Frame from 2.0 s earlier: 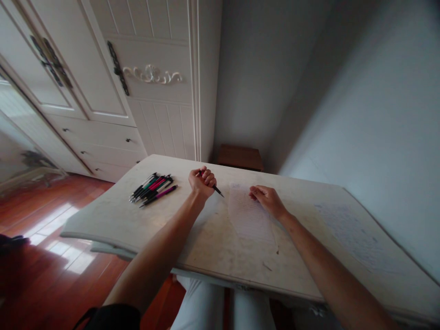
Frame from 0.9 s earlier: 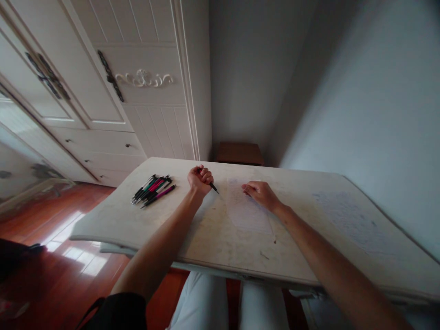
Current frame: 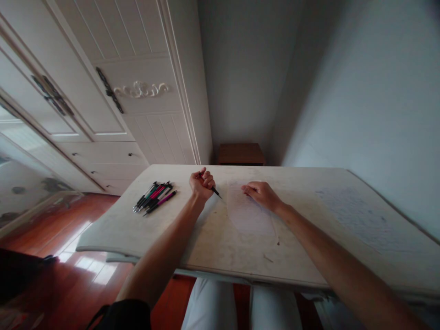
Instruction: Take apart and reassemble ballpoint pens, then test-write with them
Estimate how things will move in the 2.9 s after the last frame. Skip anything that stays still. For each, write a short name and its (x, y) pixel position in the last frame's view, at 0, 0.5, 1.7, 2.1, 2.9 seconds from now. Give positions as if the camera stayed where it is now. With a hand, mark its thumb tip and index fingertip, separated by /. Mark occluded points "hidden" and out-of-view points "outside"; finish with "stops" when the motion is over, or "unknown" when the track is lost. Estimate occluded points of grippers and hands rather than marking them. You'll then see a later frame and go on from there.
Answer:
pink-red ballpoint pen with black grip: (210, 186) (220, 190) (233, 182) (289, 177) (329, 215)
left hand: (202, 171)/(203, 171) (210, 171)/(213, 167) (212, 166)/(219, 164) (209, 166)/(214, 164) (207, 168)/(210, 166)
right hand: (242, 187)/(246, 197) (238, 190)/(240, 195) (241, 188)/(242, 190) (298, 199)/(293, 200) (370, 240)/(359, 236)

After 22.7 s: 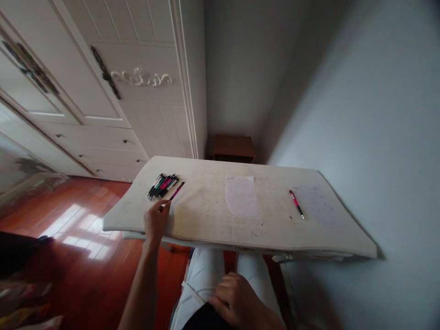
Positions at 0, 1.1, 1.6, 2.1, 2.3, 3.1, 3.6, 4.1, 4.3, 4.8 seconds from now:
purple ballpoint pen with black grip: (174, 194) (225, 167) (218, 167) (219, 168) (219, 169) (220, 170) (220, 170) (223, 170) (227, 169) (231, 166)
left hand: (171, 202)/(171, 203) (232, 169)/(232, 175) (226, 168)/(225, 174) (227, 171)/(226, 176) (227, 172)/(226, 176) (228, 173)/(227, 176) (229, 174)/(228, 177) (230, 175)/(229, 178) (231, 177)/(232, 180) (236, 174)/(234, 179)
right hand: (209, 301)/(220, 309) (207, 230)/(205, 217) (197, 243)/(193, 226) (196, 235)/(196, 220) (197, 227)/(198, 213) (186, 228)/(189, 219) (199, 207)/(201, 203) (198, 229)/(198, 231) (223, 213)/(223, 218) (246, 177)/(243, 180)

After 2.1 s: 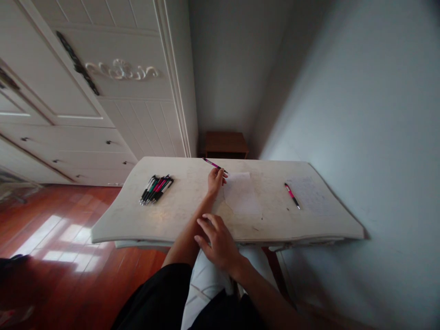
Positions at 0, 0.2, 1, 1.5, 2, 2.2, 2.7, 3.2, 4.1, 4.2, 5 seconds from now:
purple ballpoint pen with black grip: (215, 166) (216, 167) (216, 167) (217, 168) (220, 167) (224, 166) (228, 163) (227, 172) (234, 172) stops
left hand: (224, 168)/(223, 173) (224, 169)/(223, 173) (224, 170)/(224, 174) (226, 171)/(225, 174) (227, 172)/(226, 175) (228, 174)/(229, 177) (234, 171)/(231, 175) (237, 175)/(237, 173) (230, 173)/(228, 176) (229, 173)/(228, 177) (225, 169)/(223, 176)
right hand: (198, 237)/(196, 220) (198, 228)/(198, 214) (186, 230)/(189, 220) (198, 207)/(200, 203) (199, 230)/(200, 232) (224, 211)/(225, 216) (244, 173)/(241, 176) (243, 170)/(240, 178) (248, 168)/(250, 180) (248, 168)/(249, 180) (244, 172)/(242, 176)

